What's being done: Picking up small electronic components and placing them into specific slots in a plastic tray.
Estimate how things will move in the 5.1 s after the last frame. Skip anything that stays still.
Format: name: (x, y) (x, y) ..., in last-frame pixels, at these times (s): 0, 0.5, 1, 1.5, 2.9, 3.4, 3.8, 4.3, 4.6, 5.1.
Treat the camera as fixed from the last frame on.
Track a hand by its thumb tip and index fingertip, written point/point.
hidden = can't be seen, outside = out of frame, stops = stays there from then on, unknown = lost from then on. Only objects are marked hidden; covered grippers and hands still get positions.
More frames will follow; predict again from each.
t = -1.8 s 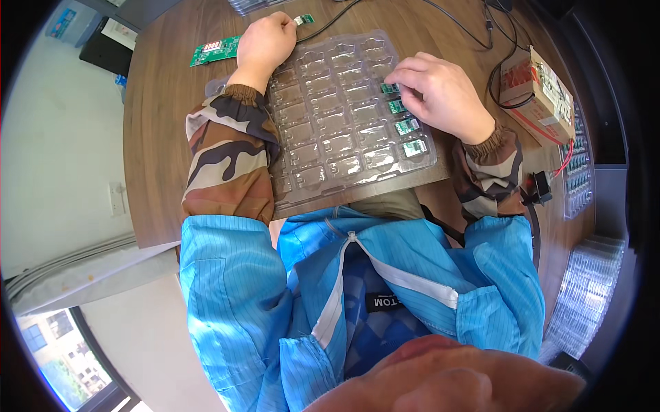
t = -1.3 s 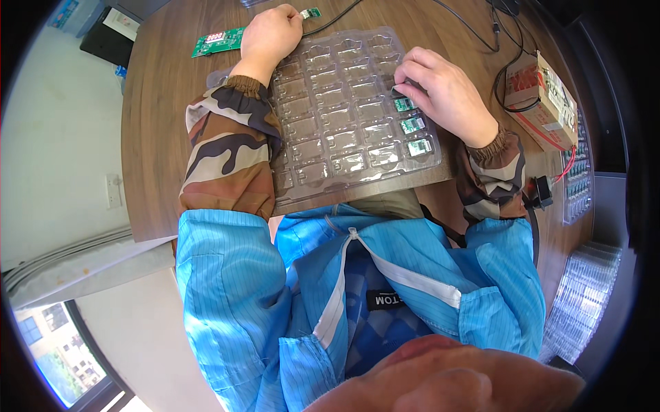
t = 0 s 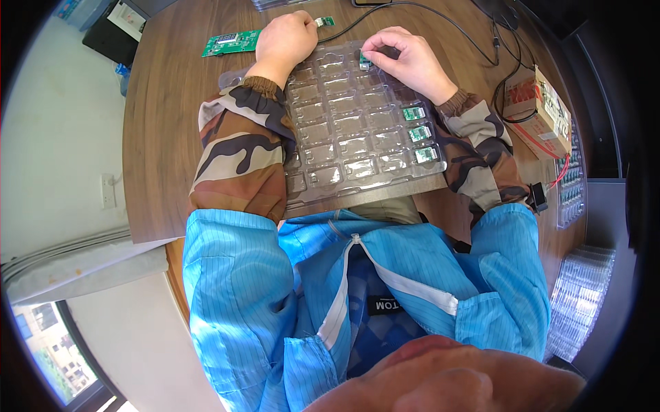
right hand: (369, 55)/(369, 50) (370, 57)/(369, 50) (369, 58)/(368, 52) (407, 61)/(405, 50) (534, 193)/(534, 182) (533, 194)/(533, 183) (533, 193)/(533, 182) (528, 163)/(537, 146) (369, 19)/(369, 14) (334, 9)/(332, 10)

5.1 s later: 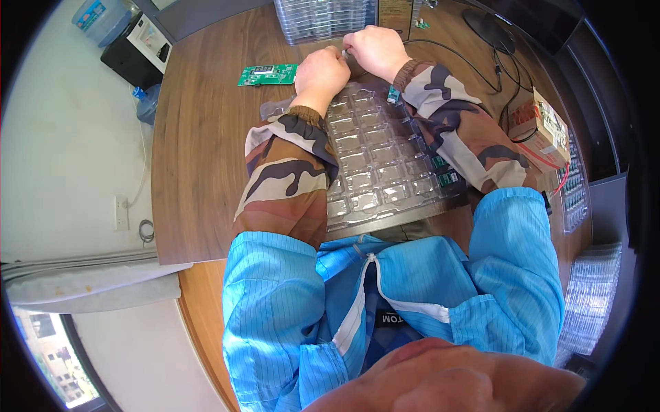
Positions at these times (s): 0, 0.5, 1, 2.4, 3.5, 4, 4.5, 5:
small green circuit module: (346, 51) (408, 68) stops
small green circuit module: (394, 95) (394, 95) (394, 97) (348, 56) stops
right hand: (358, 47)/(356, 48) (412, 66)/(410, 64) (398, 102)/(395, 93) (351, 55)/(350, 52) (537, 208)/(540, 193) stops

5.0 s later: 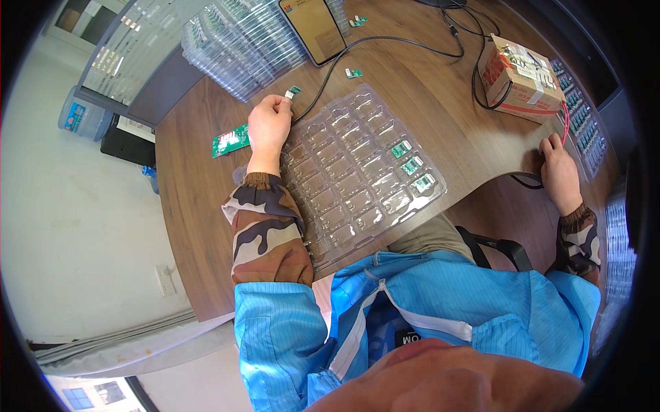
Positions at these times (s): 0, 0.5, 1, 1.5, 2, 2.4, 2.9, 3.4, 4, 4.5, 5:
small green circuit module: (354, 73) (354, 73) (354, 73) (354, 73) (354, 73) (354, 73) (397, 91) (458, 125) (598, 139) (595, 138) hidden
small green circuit module: (295, 91) (295, 90) (299, 91) (299, 92) (298, 91) (297, 89) (298, 89) (288, 93) (270, 102) stops
white test connector: (289, 96) (290, 95) (292, 95) (293, 97) (292, 96) (291, 95) (292, 94) (284, 98) (267, 106) stops
right hand: (551, 161)/(547, 151) (549, 161)/(546, 149) (540, 145)/(545, 132) (343, 42)/(343, 23) (327, 35)/(330, 21) (347, 52)/(354, 48) (351, 71)/(358, 64) (481, 134)/(481, 127) (602, 146)/(602, 141) stops

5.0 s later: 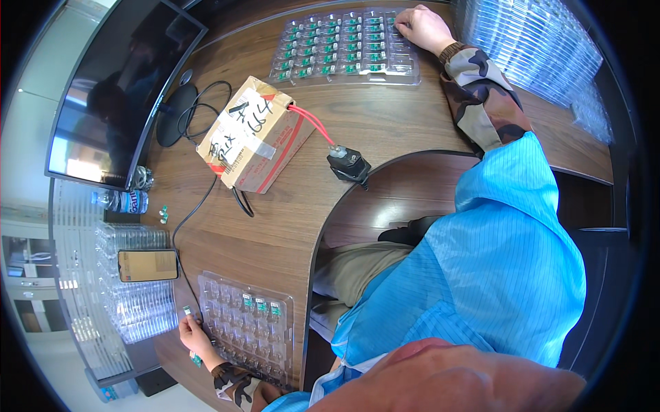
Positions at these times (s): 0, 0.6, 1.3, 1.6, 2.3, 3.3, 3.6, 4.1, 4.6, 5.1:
small green circuit module: (187, 309) (188, 313) (188, 295) (187, 289) stops
small green circuit module: (247, 302) (247, 302) (247, 302) (247, 302) (243, 299) (204, 295) (197, 302) (201, 313) (198, 293) (203, 286)
white test connector: (188, 313) (190, 317) (188, 300) (187, 294) stops
left hand: (187, 315)/(193, 318) (189, 318)/(194, 322) (188, 305)/(191, 304) (187, 300)/(189, 298) (185, 297)/(186, 296) unknown
right hand: (401, 25)/(402, 22) (403, 10)/(402, 9) (235, 294)/(225, 297) (229, 286)/(226, 285) (253, 284)/(243, 286) (208, 285)/(203, 283) (197, 295)/(195, 292) (200, 302)/(195, 300) (199, 286)/(193, 282) (198, 280)/(196, 272)

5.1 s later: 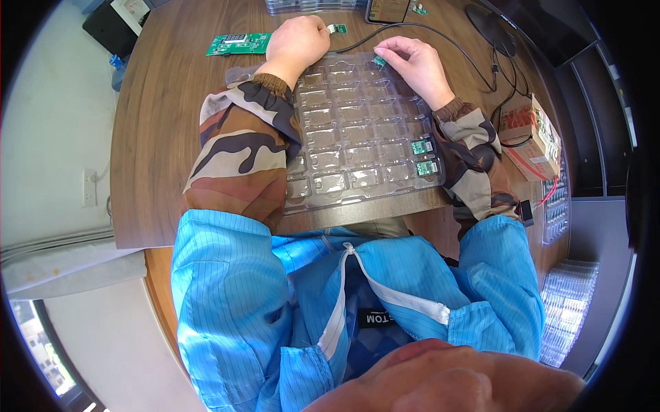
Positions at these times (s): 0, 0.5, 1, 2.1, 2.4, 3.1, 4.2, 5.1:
small green circuit module: (339, 28) (338, 27) (339, 28) (339, 30) (338, 32) (337, 30) (334, 26) (432, 60)
right hand: (380, 51)/(382, 48) (396, 33)/(383, 38) (401, 32)/(383, 43) (513, 216)/(519, 197) (515, 212)/(519, 200) (520, 210)/(522, 201) (338, 26)/(338, 21) (420, 48)/(417, 41)

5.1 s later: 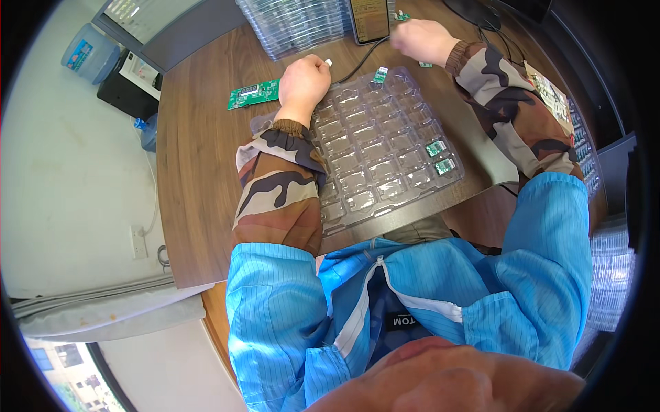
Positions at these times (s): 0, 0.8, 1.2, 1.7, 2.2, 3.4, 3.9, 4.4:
small green circuit module: (381, 75) (336, 49) (329, 53) (324, 52) (332, 55) (329, 58) stops
right hand: (412, 55)/(407, 48) (332, 46)/(333, 46) (328, 49)/(329, 48) (327, 54)/(324, 51) (471, 111)/(467, 103) (544, 180)/(543, 168) stops

